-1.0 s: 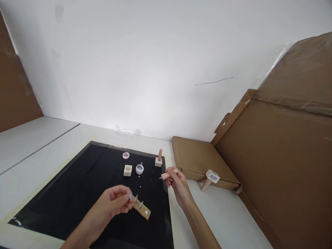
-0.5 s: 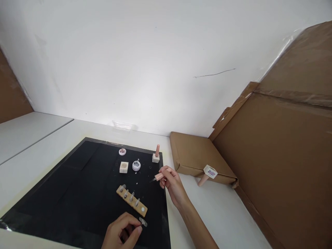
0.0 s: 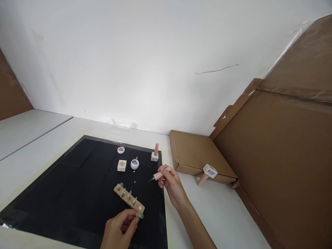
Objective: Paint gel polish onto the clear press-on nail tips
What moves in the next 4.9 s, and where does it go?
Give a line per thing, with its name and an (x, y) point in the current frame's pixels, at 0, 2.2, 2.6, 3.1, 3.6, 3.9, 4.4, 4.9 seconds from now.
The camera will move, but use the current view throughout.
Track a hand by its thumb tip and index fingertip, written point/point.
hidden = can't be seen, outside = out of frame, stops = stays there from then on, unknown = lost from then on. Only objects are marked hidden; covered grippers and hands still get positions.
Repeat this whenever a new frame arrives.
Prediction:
pink polish brush cap: hidden (204, 196) (138, 172) (131, 160) (137, 152) (136, 154) (141, 144) (139, 147)
white square polish bottle with purple label: (210, 171) (206, 157) (117, 133) (124, 124) (121, 117) (121, 118) (120, 113) (120, 113)
pink polish brush cap: (202, 179) (196, 171) (122, 155) (124, 144) (126, 133) (128, 132) (136, 126) (137, 127)
wooden nail tip stand: (129, 199) (129, 197) (120, 178) stops
clear nail tip on metal holder: (140, 215) (138, 203) hidden hidden hidden hidden hidden hidden
left hand: (139, 214)/(139, 216) (125, 187)/(131, 183) (125, 125)/(138, 131) (136, 122)/(139, 121) (131, 111)/(133, 115) (126, 105)/(131, 111) (122, 101)/(129, 107) (121, 101)/(129, 107)

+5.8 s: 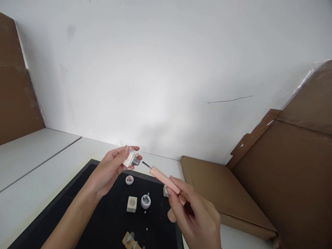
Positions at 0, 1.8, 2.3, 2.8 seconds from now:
pink polish brush cap: (173, 213) hidden hidden (182, 237)
white square polish bottle with purple label: (131, 158) (135, 162) (138, 164) (142, 172)
pink polish brush cap: (165, 180) hidden hidden (166, 193)
left hand: (132, 145)/(140, 148) (130, 147)/(144, 152) (135, 155)/(141, 151) (145, 173)/(146, 163)

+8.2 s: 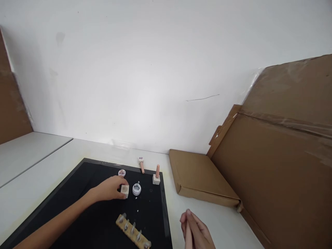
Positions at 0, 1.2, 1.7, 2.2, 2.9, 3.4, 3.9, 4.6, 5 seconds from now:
pink polish brush cap: (189, 237) hidden hidden hidden (147, 162) (146, 161) (143, 158) (137, 155) (139, 156)
white square polish bottle with brownish base: (124, 191) (139, 155) (134, 152) (126, 142) (126, 142) (125, 145) (127, 143) (129, 144) (130, 146)
left hand: (124, 198)/(128, 189) (137, 149)/(140, 154) (133, 146)/(141, 150) (129, 144)/(130, 136) (127, 148)/(125, 137) (128, 142)/(125, 142) (125, 136)/(125, 142) (128, 137)/(127, 144) (129, 141)/(124, 148)

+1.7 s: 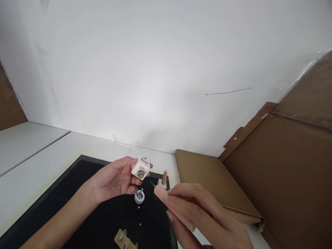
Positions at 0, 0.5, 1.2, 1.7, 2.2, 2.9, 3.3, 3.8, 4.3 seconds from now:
pink polish brush cap: hidden hidden (165, 201) (164, 198) (158, 195) (150, 191) (150, 185) (155, 199) (193, 186)
white square polish bottle with brownish base: (141, 168) (130, 156) (129, 159) (127, 162) (129, 157) (132, 160) (133, 167) hidden (107, 146)
left hand: (139, 159)/(150, 165) (134, 160)/(136, 145) (131, 164)/(128, 147) (132, 156)/(127, 155) (129, 145)/(128, 153) (133, 148)/(131, 157) (134, 157)/(126, 166) (130, 174)/(123, 170) (101, 137)/(106, 142)

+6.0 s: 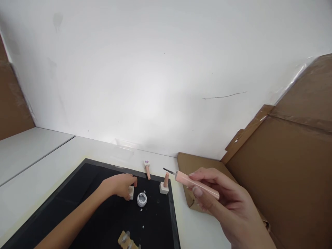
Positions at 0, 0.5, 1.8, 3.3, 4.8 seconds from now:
pink polish brush cap: (196, 185) (196, 186) (200, 188) (175, 182) (191, 175)
white square polish bottle with brownish base: (130, 192) (131, 193) (134, 204) stops
wooden nail tip stand: (128, 242) (128, 242) hidden (151, 204) (146, 189)
clear nail tip on metal holder: hidden hidden hidden (165, 195) (180, 196)
left hand: (127, 201)/(136, 188) (124, 201)/(136, 187) outside/(152, 244) (139, 214)/(156, 187) (143, 193)/(128, 148)
right hand: (189, 180)/(189, 183) (189, 181)/(189, 183) (191, 183)/(192, 184) (170, 209)/(163, 198) (169, 198)/(177, 181)

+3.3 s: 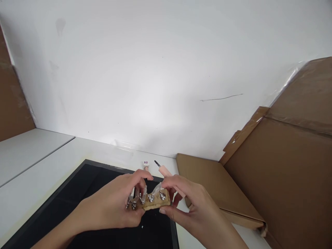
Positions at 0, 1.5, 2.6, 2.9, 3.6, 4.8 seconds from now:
pink polish brush cap: (171, 180) (185, 172) (181, 172) (191, 174) (195, 189) (177, 180)
wooden nail tip stand: (148, 201) (143, 183) (128, 175) (130, 175) (133, 174) (143, 190)
clear nail tip on metal holder: (162, 192) (174, 191) (158, 177) (159, 178) (159, 179) (155, 217)
left hand: (137, 210)/(153, 185) (139, 189)/(126, 147) (142, 180)/(140, 170) (143, 180)/(140, 169) (146, 180)/(142, 168) (148, 202)/(150, 181)
right hand: (166, 205)/(159, 195) (165, 194)/(172, 178) (167, 193)/(166, 168) (185, 178)/(176, 165) (200, 190)/(185, 191) (173, 176)/(169, 188)

